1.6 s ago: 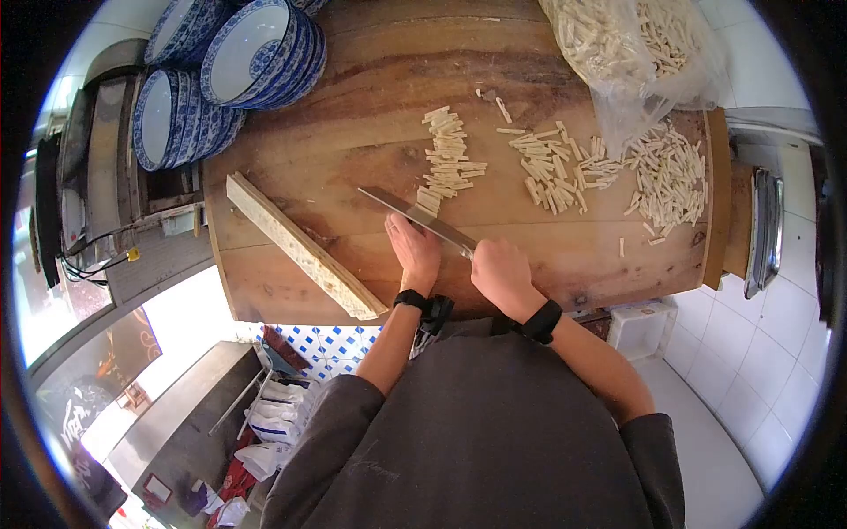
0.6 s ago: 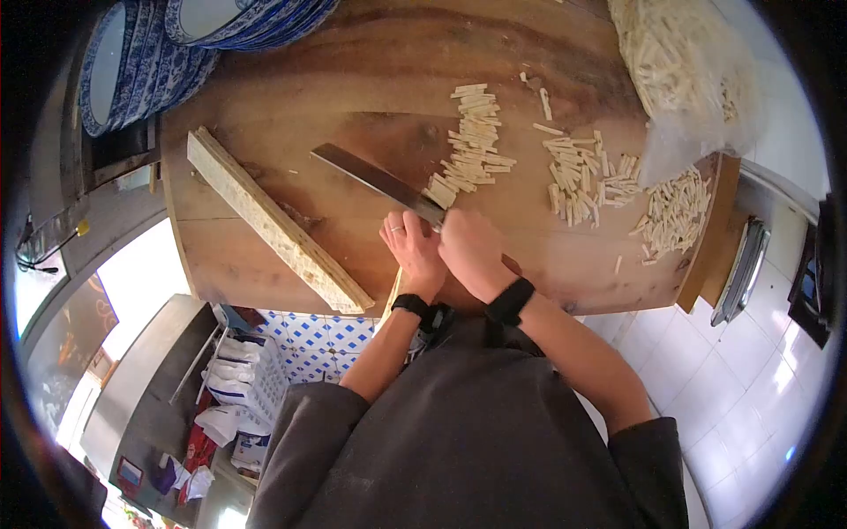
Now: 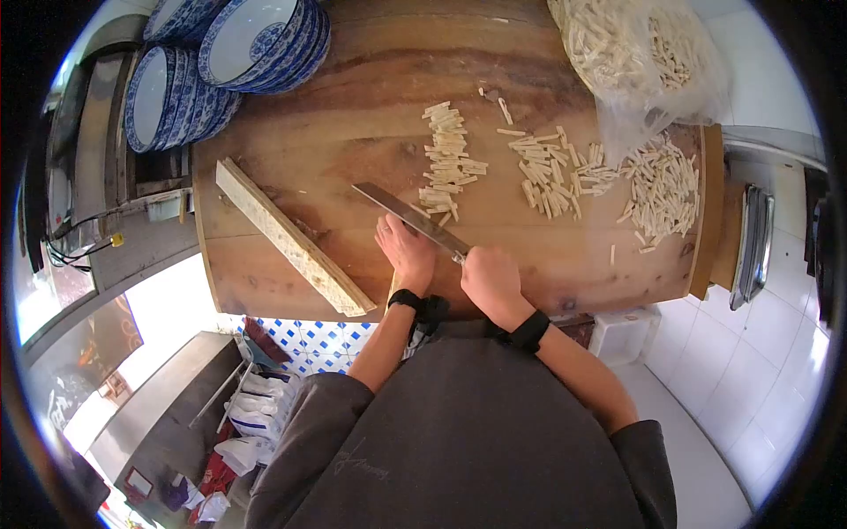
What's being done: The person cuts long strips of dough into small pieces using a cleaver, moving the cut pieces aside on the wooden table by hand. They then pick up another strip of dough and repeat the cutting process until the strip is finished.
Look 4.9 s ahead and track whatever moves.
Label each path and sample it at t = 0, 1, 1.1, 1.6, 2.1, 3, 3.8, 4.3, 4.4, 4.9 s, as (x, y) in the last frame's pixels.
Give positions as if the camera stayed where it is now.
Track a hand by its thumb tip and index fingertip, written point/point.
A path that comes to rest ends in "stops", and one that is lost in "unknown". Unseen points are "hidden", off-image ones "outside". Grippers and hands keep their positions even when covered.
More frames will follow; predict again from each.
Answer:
steel cleaver: (418, 221) (443, 212) (448, 205) (450, 196) (423, 223) (431, 227) (386, 194) (419, 228) stops
long dough strip: (396, 280) (415, 221) (416, 219) (414, 220) (395, 280) (410, 229) (394, 279) (411, 232) stops
pile of cut dough pieces: (449, 156) (449, 156) (450, 151) (456, 146) (467, 134) stops
right hand: (468, 266)/(474, 268) (472, 263)/(486, 270) (468, 259)/(485, 268) (479, 240)/(494, 251) (469, 264)/(484, 273) (490, 275)/(493, 272) (437, 229)/(443, 229) (472, 270)/(478, 274) (472, 271)/(478, 273) (473, 271)/(475, 268)

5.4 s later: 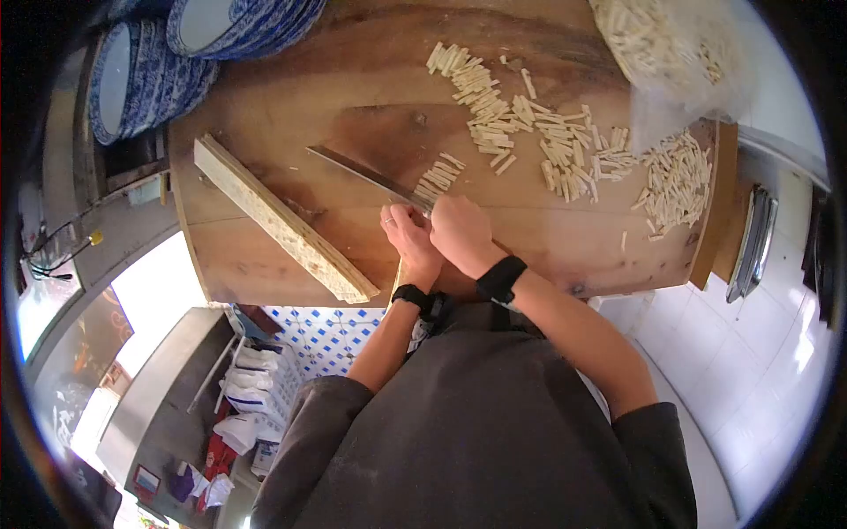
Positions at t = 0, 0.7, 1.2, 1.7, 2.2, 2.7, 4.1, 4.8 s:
steel cleaver: (377, 180) (460, 193) (435, 227) (421, 213) (374, 184) (432, 209) (401, 208) (470, 165)
long dough strip: (400, 274) (423, 212) (422, 211) (418, 220) (397, 281) (422, 212) (388, 284) (422, 220)
right hand: (438, 221)/(441, 218) (488, 251)/(512, 268) (476, 264)/(502, 289) (450, 244)/(490, 270) (415, 214)/(451, 235) (474, 253)/(501, 276) (428, 237)/(471, 257) (504, 190)/(520, 224)

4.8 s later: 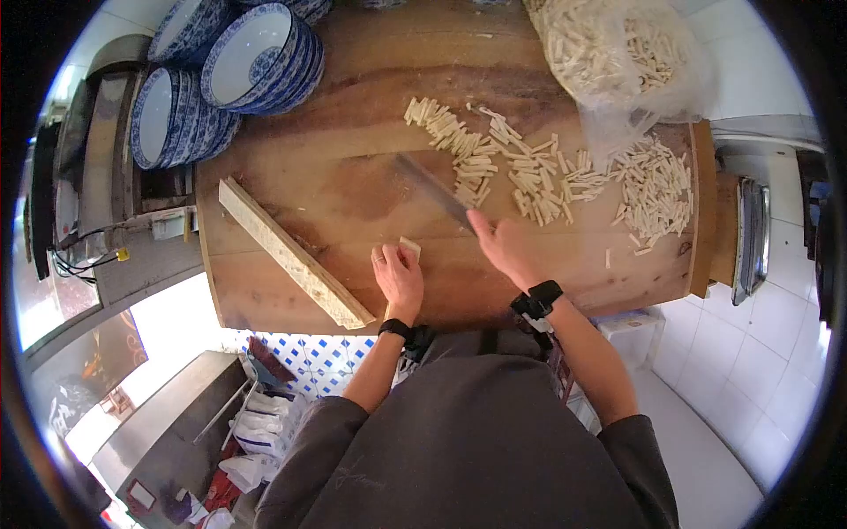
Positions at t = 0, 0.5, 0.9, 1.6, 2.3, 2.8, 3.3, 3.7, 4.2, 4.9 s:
steel cleaver: (442, 197) (479, 210) (479, 213) (464, 224) (433, 193) (422, 172) (449, 216) (445, 206) (399, 175) (446, 220)
long dough strip: (408, 250) (409, 256) (442, 221) (408, 277) (399, 274) (399, 280) (400, 281) (401, 277) (400, 271) (401, 279)
pile of cut dough pieces: (467, 149) (503, 158) stops
left hand: (404, 247)/(398, 254) (417, 275)/(405, 259) (449, 234)/(444, 224) (447, 219)/(447, 210) (445, 228)/(444, 217) (444, 224)/(440, 217) (443, 227)/(442, 218) (445, 227)/(439, 221) (446, 225)/(439, 216) (444, 226)/(437, 209)
right hand: (470, 214)/(494, 247) (504, 246)/(509, 271) (506, 249)/(512, 276) (489, 258)/(505, 281) (454, 222)/(484, 255) (447, 209)/(469, 237) (475, 252)/(494, 275) (469, 237)/(499, 267) (420, 200)/(449, 227) (471, 254)/(493, 280)

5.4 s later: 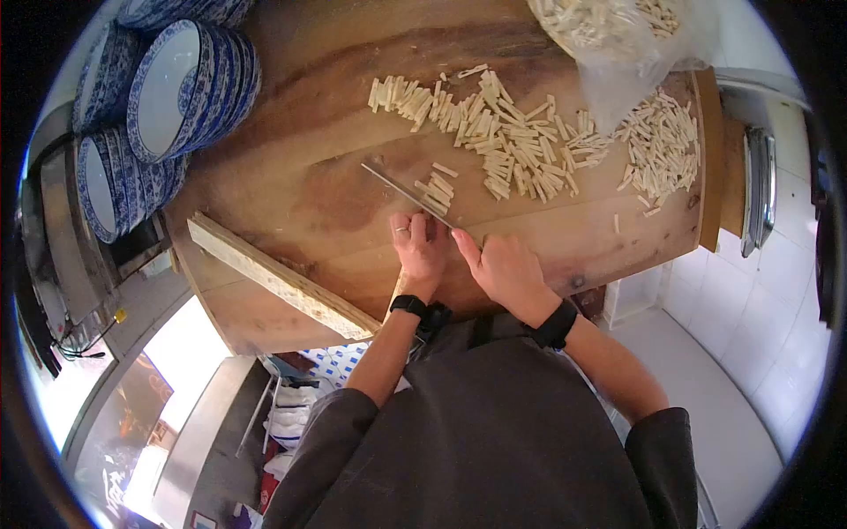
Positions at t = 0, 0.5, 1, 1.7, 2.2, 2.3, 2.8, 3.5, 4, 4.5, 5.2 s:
steel cleaver: (418, 202) (376, 173) (439, 220) (430, 216) (383, 184) (389, 176) (451, 212) (432, 229) (409, 209) (435, 180) (436, 236)
long dough strip: (398, 288) (400, 286) (402, 287) (422, 231) (397, 289) (421, 217) (427, 220) (399, 297) stops
right hand: (456, 238)/(495, 264) (416, 200)/(449, 226) (478, 262)/(501, 281) (470, 253)/(503, 275) (421, 214)/(458, 234) (428, 204)/(461, 227) (490, 249)/(506, 268) (474, 265)/(505, 286) (437, 243)/(475, 260) (467, 218)/(488, 241) (470, 272)/(500, 291)

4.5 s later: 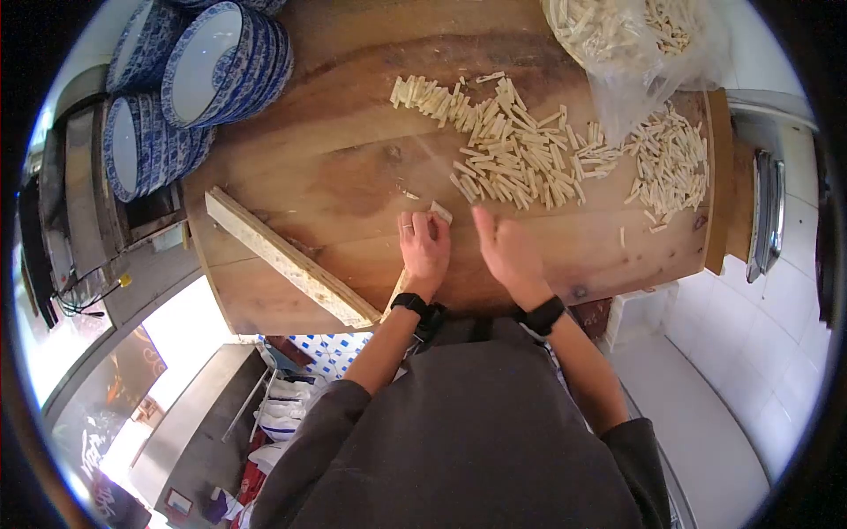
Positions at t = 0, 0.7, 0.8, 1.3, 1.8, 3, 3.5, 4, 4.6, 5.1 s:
steel cleaver: (447, 175) (443, 226) (444, 225) (406, 193) (441, 180) (435, 230) (387, 194) (449, 204) (444, 246) (437, 240)
left hand: (436, 217)/(429, 218) (441, 223)/(429, 215) (438, 222)/(429, 218) (437, 224)/(430, 225) (437, 219)/(427, 219) (437, 234)/(431, 229) (432, 236)/(425, 229) (431, 226)/(420, 228) (435, 234)/(420, 223) (436, 236)/(423, 226)
right hand: (475, 212)/(494, 239) (473, 263)/(501, 287) (471, 260)/(500, 286) (434, 225)/(471, 251) (466, 219)/(487, 247) (457, 265)/(489, 287) (412, 228)/(446, 247) (484, 250)/(507, 272) (471, 286)/(502, 299) (464, 278)/(499, 295)

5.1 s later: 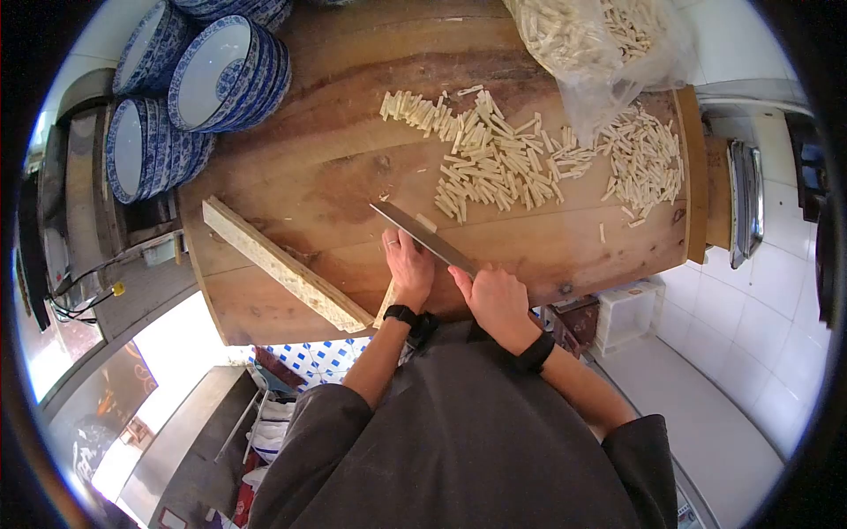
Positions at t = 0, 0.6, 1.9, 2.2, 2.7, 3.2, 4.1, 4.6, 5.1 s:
steel cleaver: (426, 238) (380, 203) (417, 234) (400, 221) (380, 206) (426, 244) (423, 250) (403, 232) (377, 218)
left hand: (424, 239)/(412, 229) (420, 237)/(414, 236) (422, 246)/(414, 239) (424, 243)/(415, 239) (419, 237)/(412, 236) (418, 244)/(408, 239) (418, 252)/(407, 245) (421, 252)/(414, 249) (418, 246)/(411, 242)
right hand: (453, 271)/(487, 288) (404, 231)/(437, 249) (444, 265)/(477, 286) (424, 252)/(460, 275) (406, 234)/(439, 249) (456, 279)/(482, 293) (450, 285)/(481, 298) (427, 263)/(465, 278) (401, 248)/(436, 254)

